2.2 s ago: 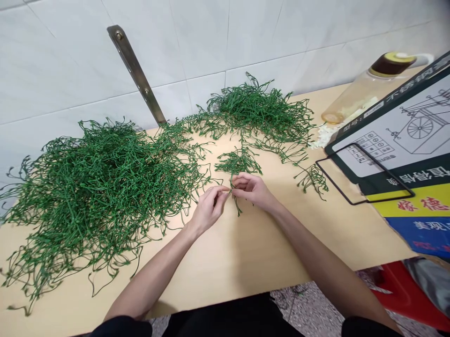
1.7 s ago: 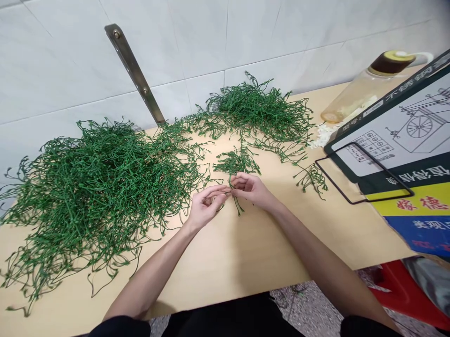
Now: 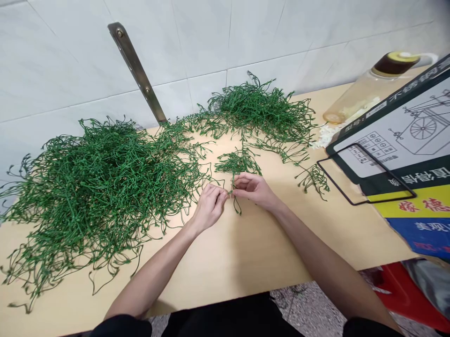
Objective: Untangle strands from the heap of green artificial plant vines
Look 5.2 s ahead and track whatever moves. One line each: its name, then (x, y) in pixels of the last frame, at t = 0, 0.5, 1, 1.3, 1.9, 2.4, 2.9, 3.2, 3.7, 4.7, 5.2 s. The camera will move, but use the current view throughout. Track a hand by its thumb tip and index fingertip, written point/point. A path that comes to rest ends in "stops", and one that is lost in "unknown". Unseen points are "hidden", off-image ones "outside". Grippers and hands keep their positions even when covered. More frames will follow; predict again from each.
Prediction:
left hand: (226, 192)/(227, 201) (213, 184)/(216, 182) (232, 200)/(231, 199) (228, 194)/(231, 195) (227, 195)/(222, 192) (231, 200)/(231, 195) (227, 194)/(215, 173) (228, 195)/(221, 182) (224, 193)/(225, 192) stops

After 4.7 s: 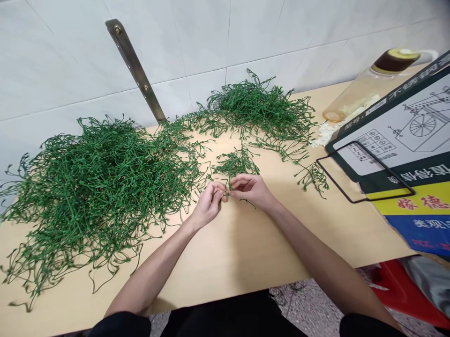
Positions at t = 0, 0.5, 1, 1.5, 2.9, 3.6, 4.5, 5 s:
small tangled bunch of green artificial vines: (237, 167) (238, 165) (236, 167) (238, 165) (241, 162) (238, 168) (243, 178) (241, 178)
left hand: (223, 190)/(224, 192) (221, 189)/(224, 191) (224, 192)/(227, 182) (225, 191)/(224, 187) (212, 183)/(211, 178) (221, 189)/(224, 182) (208, 181)/(206, 170) (186, 165)/(186, 163)
right hand: (229, 194)/(229, 185) (228, 191)/(231, 184) (227, 194)/(230, 186) (228, 188)/(231, 182) (230, 182)/(231, 182) (226, 195)/(229, 192) (262, 185)/(250, 185) (248, 176)/(244, 177)

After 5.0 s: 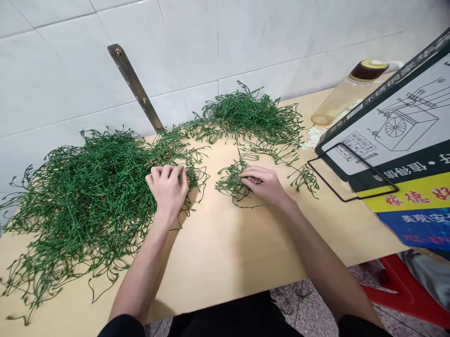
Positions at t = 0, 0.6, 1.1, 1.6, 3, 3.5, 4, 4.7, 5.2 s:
small tangled bunch of green artificial vines: (236, 182) (268, 174) (251, 173) (243, 181) (239, 169) (236, 169) (235, 168) (231, 169) (230, 169)
left hand: (184, 171)/(184, 170) (229, 194)/(227, 174) (217, 184)/(214, 193) (232, 193)/(225, 190) (219, 193)/(219, 186) (222, 189)/(222, 190) (222, 190)/(224, 200) (229, 197)/(232, 195) (219, 190)/(220, 188)
right hand: (242, 180)/(239, 181) (267, 163)/(269, 167) (288, 152)/(293, 149) unknown

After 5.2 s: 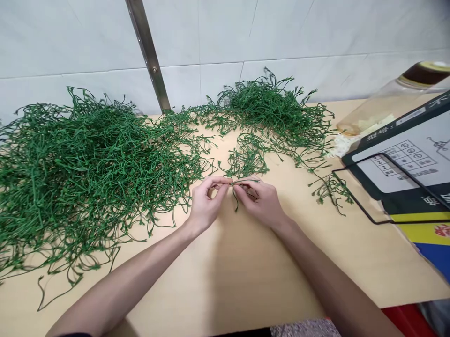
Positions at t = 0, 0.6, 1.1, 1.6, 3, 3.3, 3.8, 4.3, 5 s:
left hand: (228, 185)/(230, 182) (231, 184)/(228, 180) (230, 186)/(225, 181) (238, 193)/(238, 184) (229, 180)/(217, 173) (235, 187)/(232, 184) (230, 185)/(231, 194) (242, 196)/(242, 203) (240, 193)/(232, 188)

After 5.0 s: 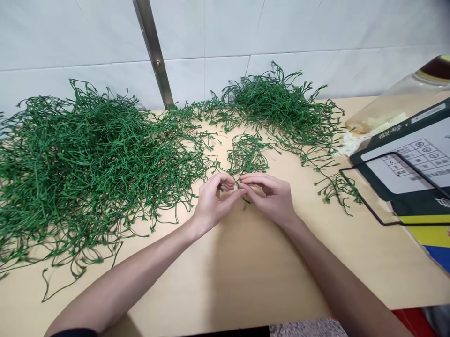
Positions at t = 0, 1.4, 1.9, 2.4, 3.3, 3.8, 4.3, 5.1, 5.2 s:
left hand: (244, 191)/(235, 186) (239, 191)/(232, 170) (236, 190)/(228, 171) (236, 190)/(223, 162) (235, 189)/(228, 171) (239, 189)/(231, 173) (236, 189)/(222, 162) (243, 193)/(233, 174) (233, 185)/(226, 173)
right hand: (241, 187)/(241, 186) (242, 187)/(240, 191) (243, 187)/(241, 190) (242, 188)/(241, 192) (244, 187)/(242, 191) (244, 189)/(237, 193) (242, 189)/(237, 193) (247, 183)/(242, 184) (251, 178)/(247, 180)

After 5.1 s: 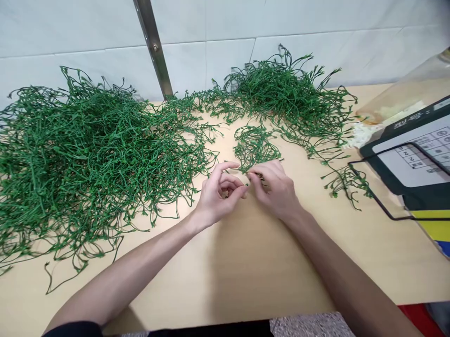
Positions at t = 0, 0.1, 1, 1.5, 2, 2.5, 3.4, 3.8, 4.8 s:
left hand: (245, 187)/(236, 168) (236, 179)/(228, 166) (238, 187)/(238, 186) (228, 184)/(238, 183) (228, 183)/(237, 179) (238, 181)/(237, 178) (232, 171)/(226, 162) (239, 182)/(224, 161) (236, 182)/(233, 178)
right hand: (250, 176)/(245, 178) (255, 172)/(250, 174) (246, 181)/(241, 173) (243, 182)/(239, 173) (247, 182)/(243, 176) (246, 177)/(253, 172) (245, 180)/(244, 167) (245, 180)/(242, 180) (248, 182)/(240, 181)

